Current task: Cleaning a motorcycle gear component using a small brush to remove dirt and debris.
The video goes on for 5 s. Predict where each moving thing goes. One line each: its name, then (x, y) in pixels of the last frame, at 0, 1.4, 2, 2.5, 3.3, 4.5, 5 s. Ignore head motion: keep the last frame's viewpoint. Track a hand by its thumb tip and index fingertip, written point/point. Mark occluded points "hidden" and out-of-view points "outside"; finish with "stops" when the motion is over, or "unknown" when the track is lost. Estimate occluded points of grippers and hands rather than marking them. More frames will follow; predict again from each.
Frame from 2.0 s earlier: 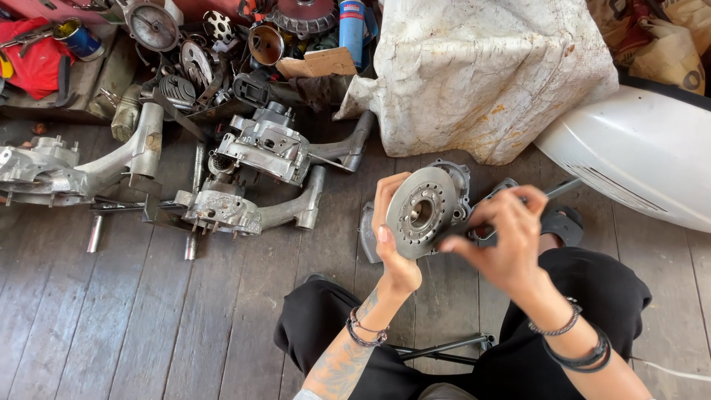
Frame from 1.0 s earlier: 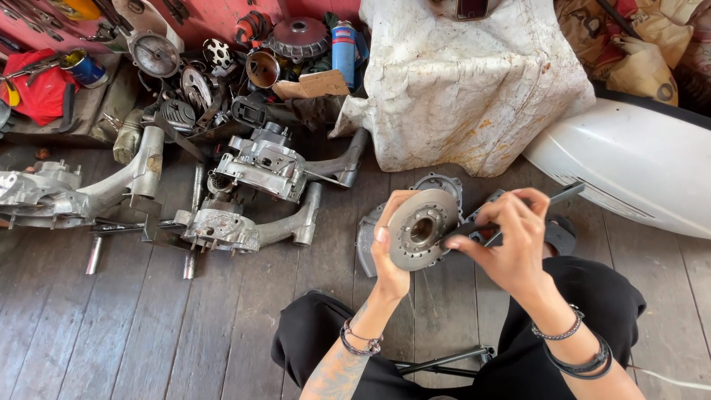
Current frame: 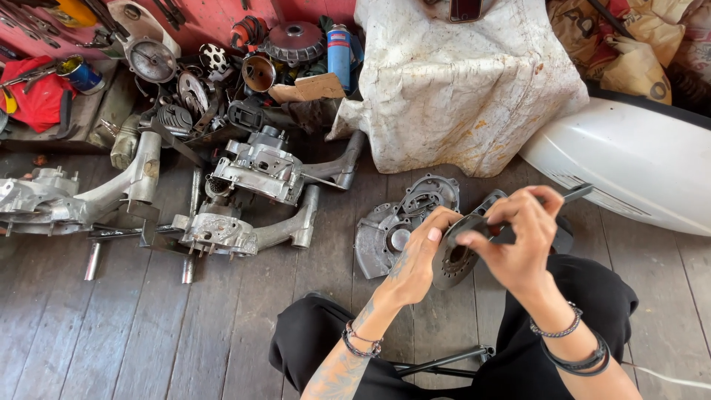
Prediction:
round metal clutch gear plate: (457, 252) (410, 219) (420, 230) (422, 233) (433, 235) (417, 213) (439, 227)
long thin dark brush tool: (523, 214) (484, 208) (458, 229) (465, 220) (477, 219) (467, 215) (459, 212)
left hand: (429, 224)/(468, 232) (363, 197)/(397, 191) (391, 215)/(428, 212) (398, 219)/(435, 217) (415, 225)/(443, 219) (380, 190)/(411, 188) (416, 201)/(434, 188)
right hand: (458, 244)/(492, 224) (500, 209)/(490, 202) (456, 229)/(455, 225) (461, 221)/(459, 217) (469, 212)/(472, 209) (421, 255)/(461, 187) (423, 266)/(440, 181)

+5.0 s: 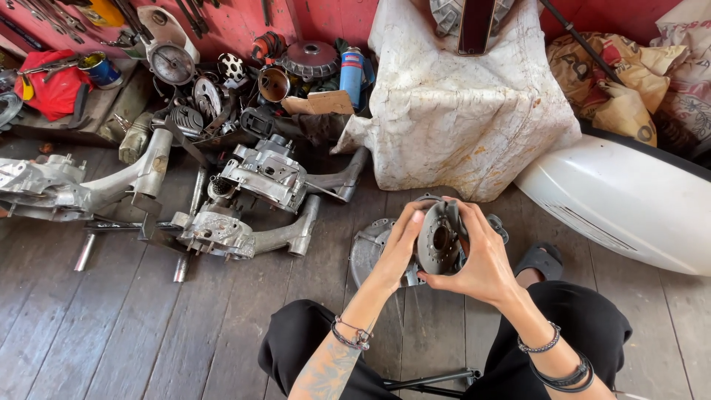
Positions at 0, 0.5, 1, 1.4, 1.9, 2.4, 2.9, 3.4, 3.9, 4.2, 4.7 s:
round metal clutch gear plate: (439, 238) (485, 234) (459, 252) (445, 245) (451, 235) (406, 229) (402, 224) (408, 229) (403, 228) stops
long thin dark brush tool: (459, 226) (481, 290) (476, 303) (487, 278) (485, 261) (480, 233) (442, 293) (449, 300) (432, 268) (435, 280) (432, 287)
left hand: (419, 211)/(436, 202) (483, 293)/(446, 192) (475, 293)/(447, 206) (467, 279)/(434, 199) (377, 248)/(443, 197) (368, 215)/(420, 186) (375, 217)/(413, 181) (388, 228)/(414, 187) (377, 205)/(408, 194) (376, 200)/(401, 191) (387, 200)/(406, 194)
right hand: (421, 275)/(443, 196) (472, 263)/(448, 210) (473, 254)/(452, 226) (485, 246)/(463, 235) (482, 228)/(482, 240) (486, 229)/(487, 217) (432, 261)/(438, 232) (436, 256)/(435, 229) (428, 261)/(413, 256) (423, 275)/(414, 260) (418, 279)/(408, 256)

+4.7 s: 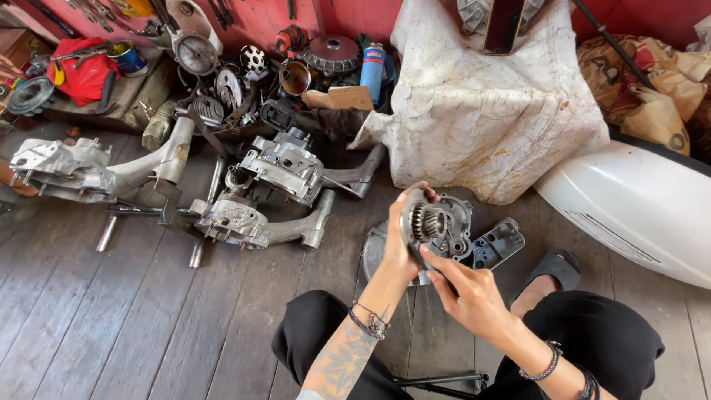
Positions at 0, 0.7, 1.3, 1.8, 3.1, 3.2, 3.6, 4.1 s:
round metal clutch gear plate: (419, 224) (426, 225) (434, 231) (436, 231) (454, 255) stops
long thin dark brush tool: (448, 282) (451, 278) (460, 273) (460, 270) (488, 239) (481, 237) (531, 230) (523, 232)
left hand: (406, 194)/(425, 188) (413, 199)/(437, 193) (421, 201)/(441, 196) (422, 204)/(441, 197) (444, 199)/(485, 217) (440, 201)/(478, 223) (450, 211)/(487, 232) (447, 213)/(492, 237)
right hand: (434, 273)/(425, 250) (437, 268)/(427, 250) (442, 259)/(436, 238) (441, 254)/(434, 235) (482, 235)/(466, 234) (483, 237)/(467, 235) (499, 243)/(502, 239) (485, 246)/(484, 233)

